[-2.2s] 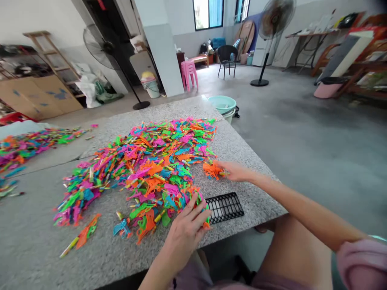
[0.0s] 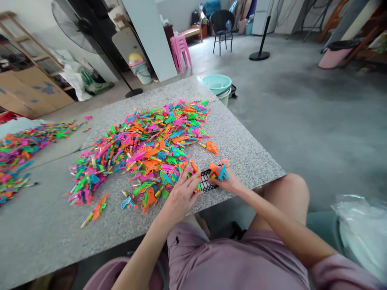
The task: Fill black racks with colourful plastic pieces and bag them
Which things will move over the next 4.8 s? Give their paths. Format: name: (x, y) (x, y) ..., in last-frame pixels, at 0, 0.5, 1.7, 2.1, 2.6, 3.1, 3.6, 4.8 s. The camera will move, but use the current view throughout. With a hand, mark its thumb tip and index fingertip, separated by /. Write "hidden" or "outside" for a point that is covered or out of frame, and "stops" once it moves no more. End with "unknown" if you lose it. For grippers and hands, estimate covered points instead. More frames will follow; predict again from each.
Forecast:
blue and orange toy gun with yellow barrel: (220, 171) (238, 199) (239, 213) (237, 214) (235, 206) (235, 198) (218, 176) hidden
left hand: (201, 192)/(204, 182) (228, 202)/(225, 190) (229, 217)/(238, 217) (227, 224)/(237, 223) (232, 216)/(235, 209) (239, 199)/(236, 199) (206, 188)/(206, 181) (201, 185)/(204, 179)
right hand: (211, 178)/(211, 177) (230, 218)/(225, 211) (234, 213)/(242, 222) (231, 217)/(238, 226) (235, 210)/(238, 210) (239, 218)/(247, 219) (208, 187)/(209, 186) (211, 155)/(212, 152)

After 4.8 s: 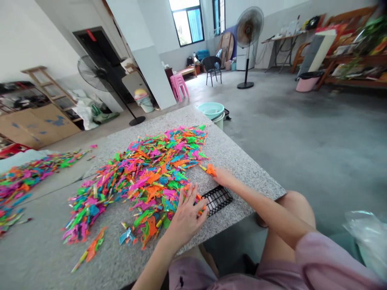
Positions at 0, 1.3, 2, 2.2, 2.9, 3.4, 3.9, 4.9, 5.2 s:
orange plastic toy gun: (210, 170) (198, 190) hidden hidden hidden hidden hidden hidden hidden
pink and green toy gun: hidden hidden (222, 159) (225, 160) (224, 194) (217, 199) (210, 203) hidden hidden
right hand: (212, 176)/(213, 173) (199, 196)/(198, 196) (230, 157)/(228, 158) (227, 158)/(229, 155) (217, 207)/(219, 201) (214, 208)/(214, 206) (212, 203)/(207, 199) (215, 167)/(218, 164) (227, 169)/(231, 166)

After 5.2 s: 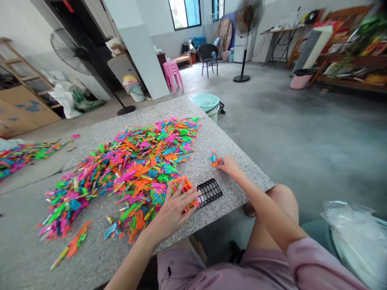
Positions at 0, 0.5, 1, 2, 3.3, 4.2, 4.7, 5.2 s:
orange and blue toy gun: (216, 160) (198, 179) (196, 185) hidden hidden hidden hidden hidden
orange and blue toy gun: hidden hidden hidden hidden (181, 158) (188, 156) (217, 158) (217, 192)
right hand: (220, 164)/(223, 160) (196, 185)/(198, 184) (197, 187)/(196, 188) (199, 189)/(195, 189) (197, 190)/(195, 190) (193, 158)/(189, 155) (215, 160)/(220, 156) (206, 198)/(210, 193)

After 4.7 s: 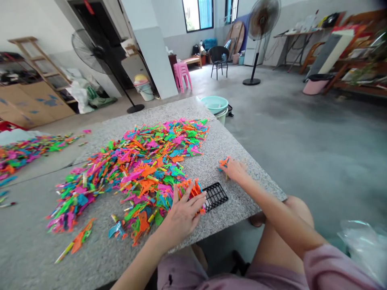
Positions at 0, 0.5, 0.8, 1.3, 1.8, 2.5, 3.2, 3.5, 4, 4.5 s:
orange and blue toy gun: (224, 164) (226, 201) (221, 200) (213, 199) (206, 201) (200, 204) (200, 204) (200, 204) (200, 204) hidden
green and pink toy gun: hidden hidden hidden hidden hidden (200, 167) (200, 174) (216, 161) (226, 173) (210, 191)
left hand: (199, 211)/(207, 201) (203, 211)/(208, 201) (203, 211)/(208, 201) (202, 210)/(208, 200) (202, 213)/(208, 196) (194, 222)/(205, 216) (196, 221)/(208, 213) stops
right hand: (222, 165)/(227, 161) (213, 206)/(217, 200) (210, 208)/(215, 199) (210, 207)/(209, 206) (207, 207)/(204, 204) (208, 170)/(209, 170) (201, 178)/(198, 172) (213, 154)/(211, 152) (238, 170)/(232, 169) (203, 198)/(201, 195)

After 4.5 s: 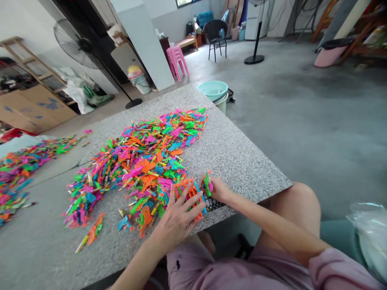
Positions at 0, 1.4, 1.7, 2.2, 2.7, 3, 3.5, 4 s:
green and pink toy gun: (208, 184) (199, 189) hidden hidden hidden hidden hidden hidden
green and blue toy gun: hidden hidden (220, 153) (219, 193) (206, 192) hidden hidden hidden
orange plastic toy gun: hidden hidden hidden hidden hidden (172, 156) (212, 158) (208, 183)
left hand: (196, 214)/(207, 206) (200, 217)/(207, 208) (204, 217)/(208, 207) (205, 216)/(210, 206) (209, 216)/(212, 199) (207, 216)/(208, 200) (204, 212)/(209, 200) (202, 209)/(208, 198)

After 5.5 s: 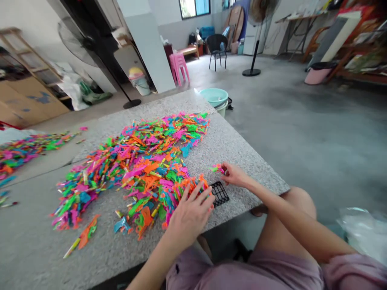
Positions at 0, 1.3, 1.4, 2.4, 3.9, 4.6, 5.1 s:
pink and green toy gun: (219, 168) (216, 194) (219, 188) hidden hidden hidden hidden
blue plastic toy gun: (186, 150) (186, 150) (186, 150) (186, 150) (212, 184) (199, 187) hidden
left hand: (211, 207)/(216, 199) (209, 206)/(216, 186) (209, 205)/(216, 186) (210, 203)/(210, 192) (204, 212)/(213, 199) (203, 210)/(212, 198) (203, 210)/(206, 199)
right hand: (222, 176)/(220, 172) (215, 203)/(215, 201) (218, 203)/(219, 200) unknown

